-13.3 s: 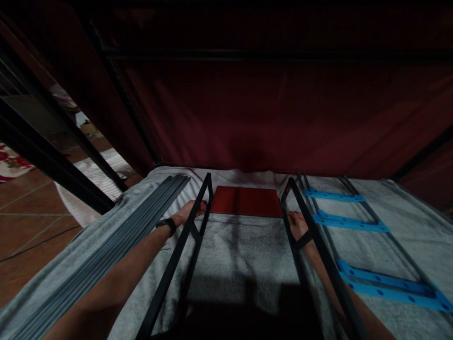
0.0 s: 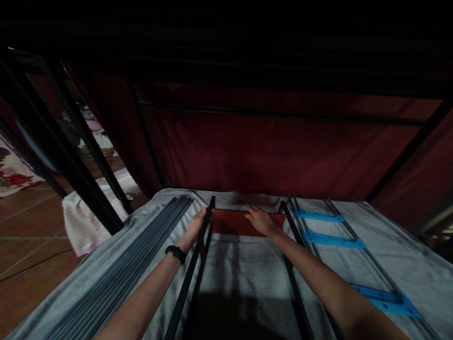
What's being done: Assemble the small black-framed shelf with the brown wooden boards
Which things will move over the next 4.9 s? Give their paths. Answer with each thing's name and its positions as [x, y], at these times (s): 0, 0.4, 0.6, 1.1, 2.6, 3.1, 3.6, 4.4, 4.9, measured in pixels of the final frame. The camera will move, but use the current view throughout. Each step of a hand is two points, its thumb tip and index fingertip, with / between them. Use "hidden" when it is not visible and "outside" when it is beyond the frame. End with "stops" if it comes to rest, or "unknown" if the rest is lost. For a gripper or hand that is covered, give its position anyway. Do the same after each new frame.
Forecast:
left hand: [208, 209]/[212, 212] [183, 233]/[183, 235] [168, 257]/[167, 260] [166, 274]/[166, 276] [204, 212]/[208, 212] [206, 212]/[206, 212] [208, 212]/[207, 213] [202, 217]/[211, 208] [205, 215]/[211, 208]

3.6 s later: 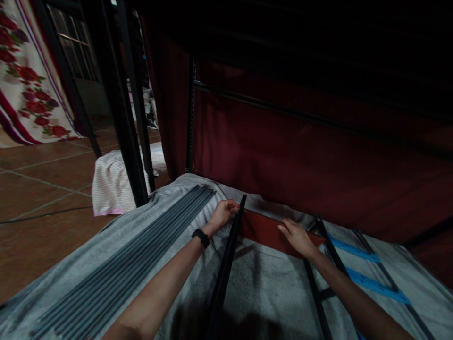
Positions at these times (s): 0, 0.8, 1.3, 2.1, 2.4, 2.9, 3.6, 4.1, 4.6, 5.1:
left hand: [242, 210]/[239, 210] [232, 213]/[242, 206] [237, 212]/[243, 206] [243, 208]/[239, 208] stops

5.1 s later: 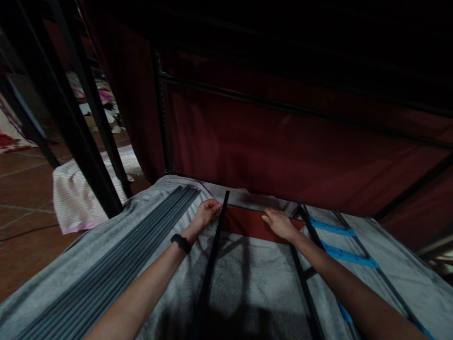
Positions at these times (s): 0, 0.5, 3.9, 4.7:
left hand: [225, 205]/[221, 209] [225, 204]/[221, 207] [223, 205]/[221, 205] [175, 260]/[177, 260]

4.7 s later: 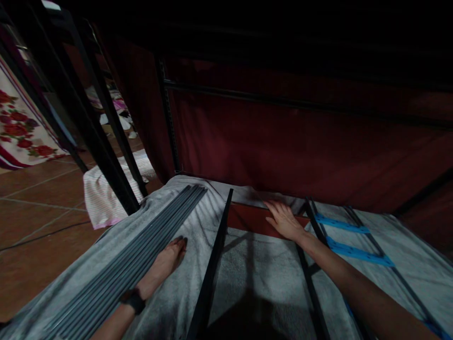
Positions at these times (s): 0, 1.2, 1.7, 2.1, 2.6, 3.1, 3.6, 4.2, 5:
brown wooden board: [263, 221] [286, 222] [273, 219] [276, 217] [275, 219] [269, 218] stops
left hand: [185, 252]/[187, 252] [326, 220]/[330, 207] [309, 219]/[315, 212] [309, 218]/[314, 213] [310, 219]/[314, 212] [307, 219]/[313, 212] [305, 219]/[311, 212] [305, 219]/[308, 217] [306, 218]/[309, 219]
right hand: [269, 218]/[264, 203] [344, 225]/[336, 226] [320, 220]/[317, 221] [320, 219]/[316, 220] [316, 217]/[312, 220] [315, 216]/[309, 218] unknown

